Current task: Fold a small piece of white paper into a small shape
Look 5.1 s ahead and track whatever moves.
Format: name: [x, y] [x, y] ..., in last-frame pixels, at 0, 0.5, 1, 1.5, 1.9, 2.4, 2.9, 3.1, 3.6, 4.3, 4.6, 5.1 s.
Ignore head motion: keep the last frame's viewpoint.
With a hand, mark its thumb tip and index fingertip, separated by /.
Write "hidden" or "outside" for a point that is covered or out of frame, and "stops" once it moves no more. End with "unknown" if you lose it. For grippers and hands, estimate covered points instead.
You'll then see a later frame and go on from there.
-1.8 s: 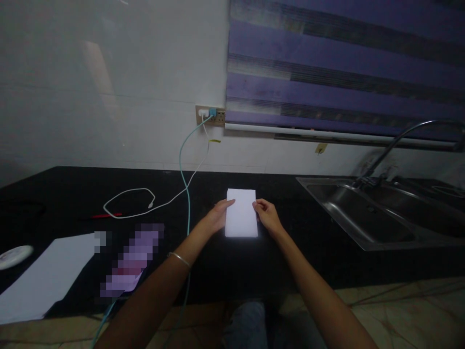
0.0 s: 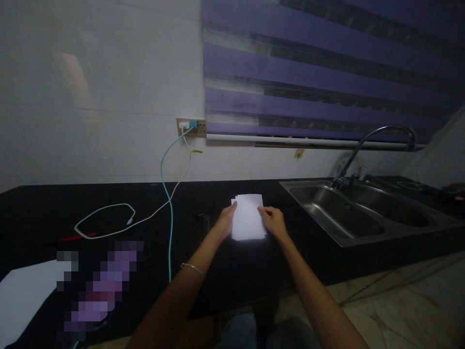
small white paper sheet: [249, 215] [260, 211] [269, 207] [236, 210] [231, 210] [232, 221] [227, 211] stops
stack of small white papers: [246, 222] [240, 225] [269, 234] [278, 224] stops
left hand: [241, 203]/[245, 206] [237, 211]/[236, 210] [254, 208]/[253, 214] [229, 209]/[229, 212] [219, 208]/[222, 207] [220, 216]/[226, 218] [223, 216]/[226, 211] [223, 216]/[227, 209] [229, 217]/[230, 212] [230, 215]/[229, 217] [231, 214]/[230, 217] [229, 210]/[229, 211]
right hand: [261, 208]/[260, 217] [270, 205]/[268, 208] [278, 202]/[277, 206] [246, 202]/[245, 208] [241, 209]/[238, 204] [241, 215]/[234, 207] [246, 202]/[238, 212] [238, 211]/[238, 217] [236, 215]/[237, 220] [237, 211]/[237, 216] [237, 211]/[236, 216] [234, 212]/[233, 215]

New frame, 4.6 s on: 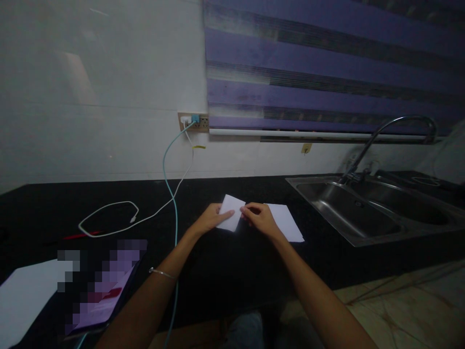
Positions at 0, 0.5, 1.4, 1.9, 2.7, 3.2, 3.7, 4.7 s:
small white paper sheet: [231, 212] [230, 210] [235, 210] [239, 206] [233, 213] [232, 217] [233, 218] [232, 213]
left hand: [235, 212]/[234, 215] [234, 208]/[233, 209] [230, 214]/[229, 219] [234, 216]/[226, 227] [231, 210]/[227, 223] [227, 204]/[227, 219] [227, 204]/[228, 215] [225, 210]/[229, 208]
right hand: [243, 208]/[241, 214] [239, 210]/[238, 213] [243, 209]/[244, 219] [248, 205]/[248, 214] [243, 212]/[246, 223] [241, 215]/[246, 226] [241, 214]/[246, 224] [243, 212]/[239, 209]

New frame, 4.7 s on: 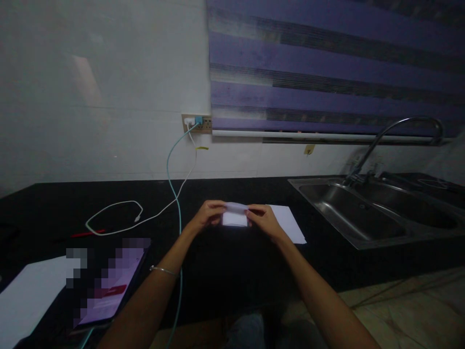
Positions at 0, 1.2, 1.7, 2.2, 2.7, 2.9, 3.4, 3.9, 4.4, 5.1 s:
small white paper sheet: [235, 214] [236, 214] [236, 214] [239, 223] [239, 225] [238, 224] [240, 221] [239, 224] [240, 218] [238, 213]
left hand: [227, 210]/[231, 208] [233, 210]/[234, 223] [233, 210]/[233, 224] [237, 218]/[237, 228] [237, 220]/[237, 231] [236, 219]/[236, 230] [233, 212]/[228, 230] [236, 215]/[231, 225] [236, 216]/[229, 231] [235, 212]/[228, 227]
right hand: [245, 213]/[241, 210] [242, 216]/[244, 226] [242, 216]/[245, 228] [242, 215]/[240, 217] [241, 218]/[239, 224] [243, 217]/[243, 226] [245, 214]/[251, 225] [243, 216]/[242, 225] [245, 212]/[244, 220] [244, 212]/[243, 218]

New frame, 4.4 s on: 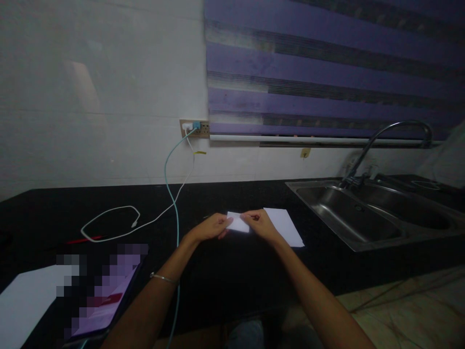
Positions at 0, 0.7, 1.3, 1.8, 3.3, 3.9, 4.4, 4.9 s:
small white paper sheet: [238, 222] [236, 217] [234, 219] [233, 216] [231, 215] [231, 212] [233, 215] [233, 210]
left hand: [234, 219]/[227, 235] [233, 215]/[226, 231] [230, 209]/[227, 226] [234, 214]/[229, 229] [233, 214]/[235, 218] [233, 209]/[234, 215] [234, 212]/[233, 218] [234, 212]/[234, 220]
right hand: [243, 216]/[242, 224] [242, 216]/[241, 222] [238, 223]/[243, 228] [238, 218]/[240, 225] [242, 215]/[239, 213] [240, 219]/[234, 214] [242, 213]/[246, 208] [242, 212]/[241, 221]

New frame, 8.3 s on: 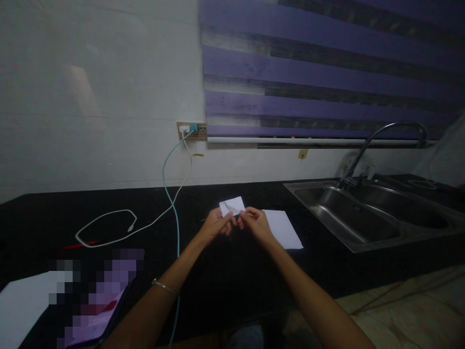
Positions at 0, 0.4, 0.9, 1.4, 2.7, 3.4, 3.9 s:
left hand: [235, 212]/[234, 221] [235, 213]/[235, 221] [237, 214]/[234, 221] [236, 212]/[232, 220] [229, 204]/[229, 218] [236, 212]/[233, 224] [234, 210]/[232, 221]
right hand: [241, 212]/[241, 218] [241, 212]/[241, 221] [241, 213]/[238, 221] [237, 215]/[238, 222] [233, 222]/[234, 229] [238, 216]/[236, 222] [239, 214]/[241, 221]

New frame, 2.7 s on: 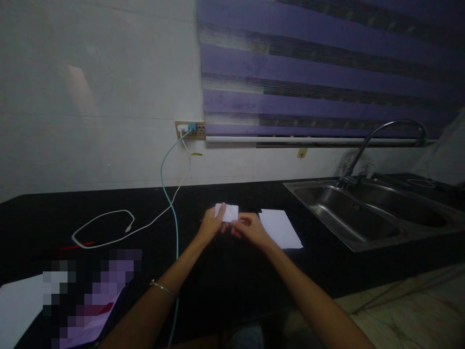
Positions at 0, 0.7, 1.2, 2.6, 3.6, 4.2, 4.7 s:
small white paper sheet: [227, 213] [231, 206] [233, 205] [239, 227] [233, 223] [231, 222] [229, 223]
left hand: [228, 204]/[228, 218] [235, 212]/[232, 224] [233, 210]/[231, 221] [238, 220]/[236, 225] [234, 212]/[233, 217] stops
right hand: [232, 222]/[233, 228] [237, 215]/[235, 222] [238, 214]/[240, 220] [240, 214]/[235, 215] [238, 221]/[232, 217] [237, 226]/[227, 220] [235, 229]/[227, 216]

